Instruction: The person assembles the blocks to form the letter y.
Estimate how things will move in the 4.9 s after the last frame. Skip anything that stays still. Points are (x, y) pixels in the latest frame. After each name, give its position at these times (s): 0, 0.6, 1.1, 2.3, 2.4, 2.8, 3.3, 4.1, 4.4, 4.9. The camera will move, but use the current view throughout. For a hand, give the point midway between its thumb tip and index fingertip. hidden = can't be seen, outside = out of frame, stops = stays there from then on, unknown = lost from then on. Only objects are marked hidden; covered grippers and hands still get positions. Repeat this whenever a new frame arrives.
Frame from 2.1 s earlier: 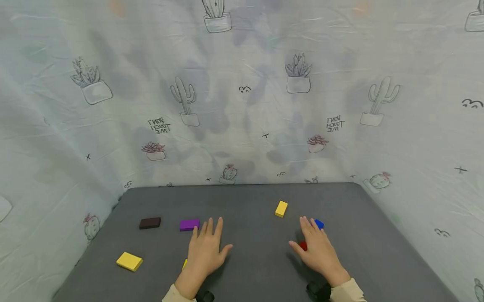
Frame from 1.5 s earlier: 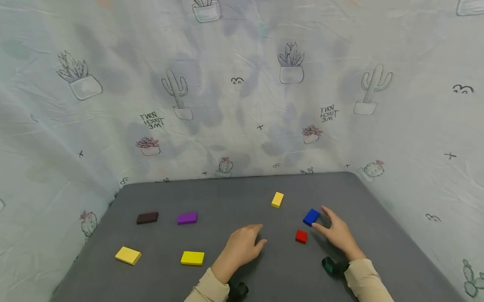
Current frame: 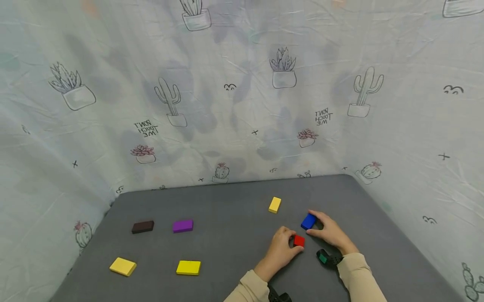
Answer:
small red cube: (299, 242) (298, 242) (297, 240) (279, 236) (278, 236) (271, 236) (267, 235) (263, 234) stops
blue block: (309, 221) (308, 222) (309, 222) (295, 222) (293, 222) (284, 222) (275, 220) (269, 218) stops
left hand: (299, 244) (299, 245) (297, 243) (278, 238) (277, 238) (271, 238) (266, 237) (262, 236) stops
right hand: (306, 222) (308, 222) (308, 221) (293, 222) (291, 222) (282, 222) (274, 220) (268, 218) stops

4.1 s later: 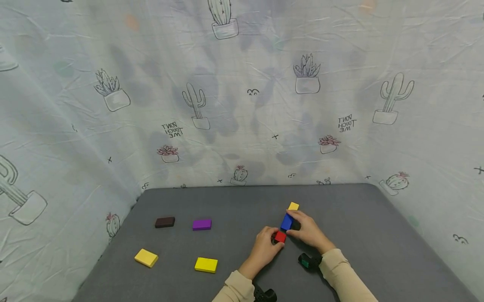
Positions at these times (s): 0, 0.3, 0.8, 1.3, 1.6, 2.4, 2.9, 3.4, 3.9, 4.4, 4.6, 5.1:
left hand: (280, 239) (280, 239) (280, 238) (281, 236) (281, 235) (281, 234) (268, 238) (248, 240) (225, 244) (201, 254) (202, 260) (201, 262)

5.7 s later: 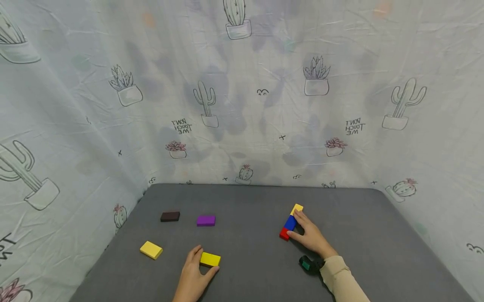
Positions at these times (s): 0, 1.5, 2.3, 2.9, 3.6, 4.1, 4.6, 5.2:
bright yellow block: (210, 259) (223, 252) (253, 238) (261, 231) (270, 228) stops
left hand: (207, 261) (220, 254) (249, 238) (258, 231) (268, 229) (272, 227) (273, 226) (267, 224)

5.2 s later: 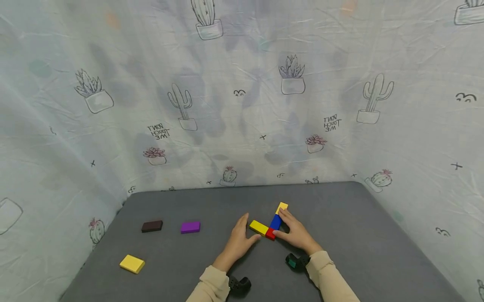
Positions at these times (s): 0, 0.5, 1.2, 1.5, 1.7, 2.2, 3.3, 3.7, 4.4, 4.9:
purple block: (191, 226) (191, 226) (191, 226) (191, 226) (191, 226) (190, 227) (189, 227) (192, 227) (204, 223) (217, 220)
left hand: (252, 225) (234, 224) (208, 226) (192, 228) (186, 229) (183, 231) (184, 229) (187, 229) (200, 226) (214, 222)

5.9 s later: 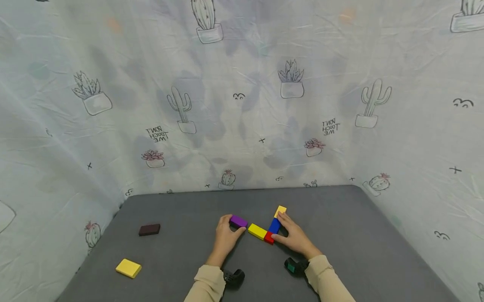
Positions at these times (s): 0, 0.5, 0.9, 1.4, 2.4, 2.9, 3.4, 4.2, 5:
left hand: (236, 223) (240, 223) (239, 223) (238, 223) (202, 231) (162, 246) (115, 262) (122, 267) (123, 269)

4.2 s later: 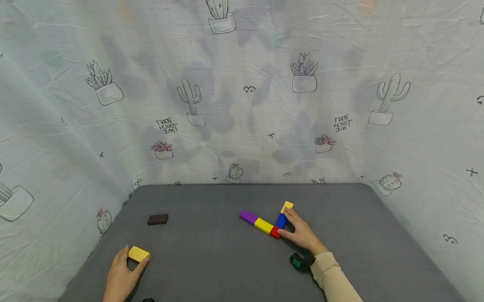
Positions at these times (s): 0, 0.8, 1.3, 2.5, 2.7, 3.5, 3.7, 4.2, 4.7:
pale yellow block: (138, 254) (138, 254) (142, 253) (204, 249) (209, 248) (251, 249) (258, 249) (267, 248) (267, 246)
left hand: (132, 255) (132, 257) (136, 255) (202, 251) (208, 250) (251, 251) (258, 250) (268, 250) (265, 249)

